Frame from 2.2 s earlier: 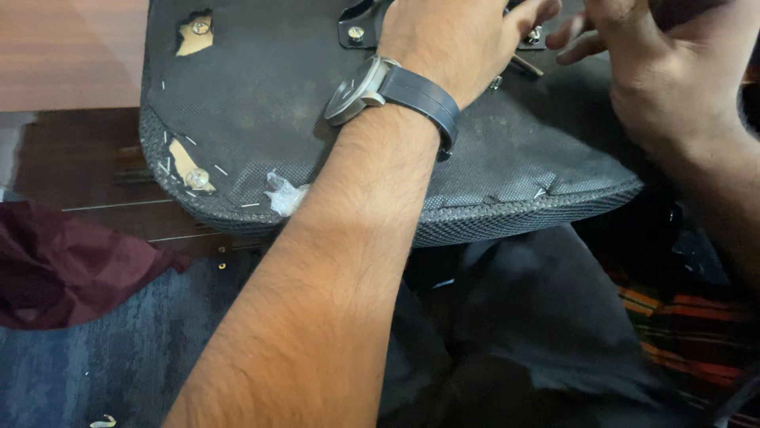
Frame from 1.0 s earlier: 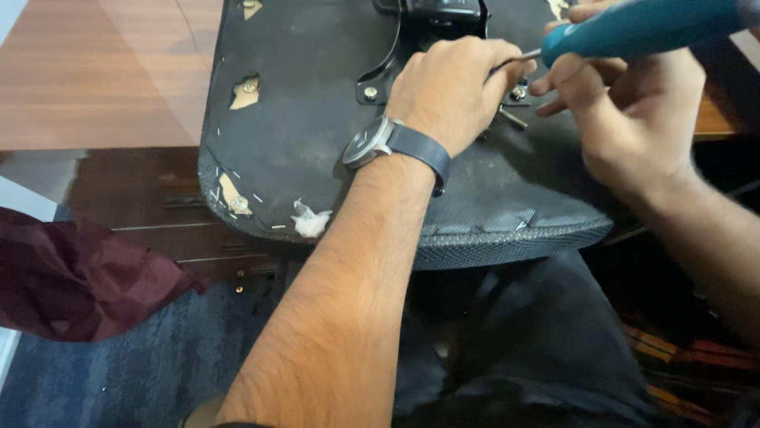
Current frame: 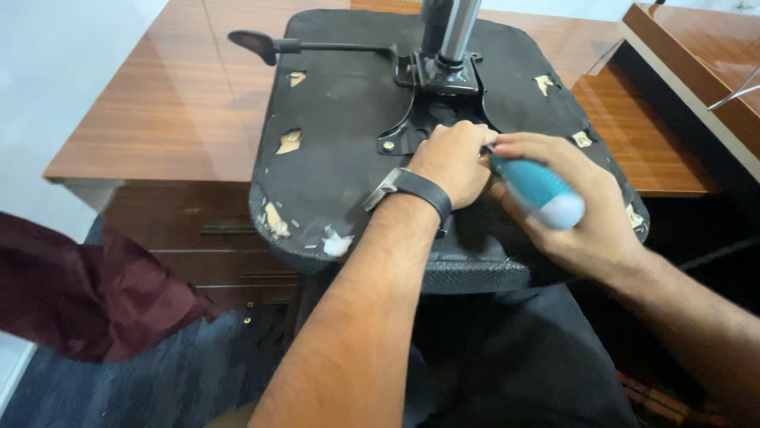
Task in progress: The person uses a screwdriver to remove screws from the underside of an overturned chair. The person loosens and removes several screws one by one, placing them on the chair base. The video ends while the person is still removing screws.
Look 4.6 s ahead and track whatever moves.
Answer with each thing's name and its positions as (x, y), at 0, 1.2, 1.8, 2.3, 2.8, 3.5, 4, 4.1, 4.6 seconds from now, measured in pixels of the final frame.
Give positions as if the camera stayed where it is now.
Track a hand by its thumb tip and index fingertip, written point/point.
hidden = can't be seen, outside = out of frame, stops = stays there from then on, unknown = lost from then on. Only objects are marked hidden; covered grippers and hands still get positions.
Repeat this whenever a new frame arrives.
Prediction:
teal-handled screwdriver: (526, 182) (511, 122) (567, 116) (501, 109) (453, 109) (388, 117) (375, 120) (371, 118) (398, 103)
left hand: (492, 157)/(499, 145) (485, 149)/(498, 134) (516, 134)/(500, 119) (453, 115)/(431, 101) (399, 111)/(380, 118) (358, 123)/(342, 119) (353, 122)/(328, 119) (350, 121)/(327, 118) (347, 118)/(330, 117)
right hand: (503, 198)/(506, 152) (486, 155)/(492, 124) (526, 140)/(536, 121) (465, 121)/(461, 116) (441, 123)/(437, 114) (415, 117)/(398, 118) (397, 126)/(383, 123) (393, 122)/(381, 121) (369, 122)/(374, 103)

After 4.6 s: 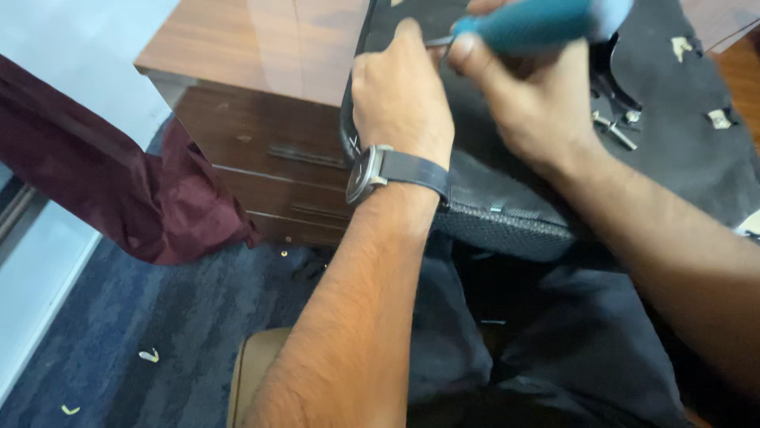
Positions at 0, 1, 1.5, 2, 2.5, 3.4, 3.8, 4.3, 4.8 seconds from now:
teal-handled screwdriver: (505, 29) (531, 22) (492, 8) (496, 13) (506, 5) outside outside stops
left hand: (436, 48)/(416, 46) (422, 74)/(383, 42) (412, 60)/(407, 66) (421, 59)/(410, 61) (429, 59)/(413, 68) (417, 48)/(417, 59) (426, 41)/(422, 64) (432, 41)/(421, 54) (422, 42)/(416, 48)
right hand: (465, 50)/(474, 28) (482, 39)/(493, 26) (468, 19)/outside (475, 20)/(474, 24) (460, 29)/(485, 5) outside (419, 19)/(418, 8) (433, 16)/(427, 20) (433, 16)/(426, 26)

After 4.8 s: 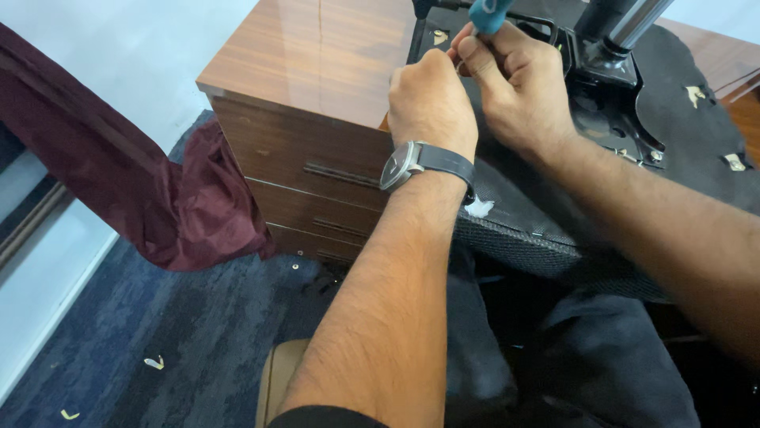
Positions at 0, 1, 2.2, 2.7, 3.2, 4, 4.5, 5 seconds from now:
teal-handled screwdriver: (486, 17) (500, 12) (748, 62) (738, 97) (728, 99) (670, 60) (659, 64) (645, 69)
left hand: (450, 67)/(443, 72) (452, 71)/(440, 78) (594, 145)/(575, 123) (533, 85)/(520, 79) (530, 60)/(519, 58) (529, 94)/(530, 83) (531, 94)/(532, 83) (536, 95)/(535, 80)
right hand: (465, 45)/(456, 53) (471, 49)/(465, 39) (688, 75)/(673, 74) (694, 106)/(662, 104) (682, 107)/(652, 107) (620, 65)/(602, 69) (609, 73)/(588, 78) (597, 84)/(582, 80)

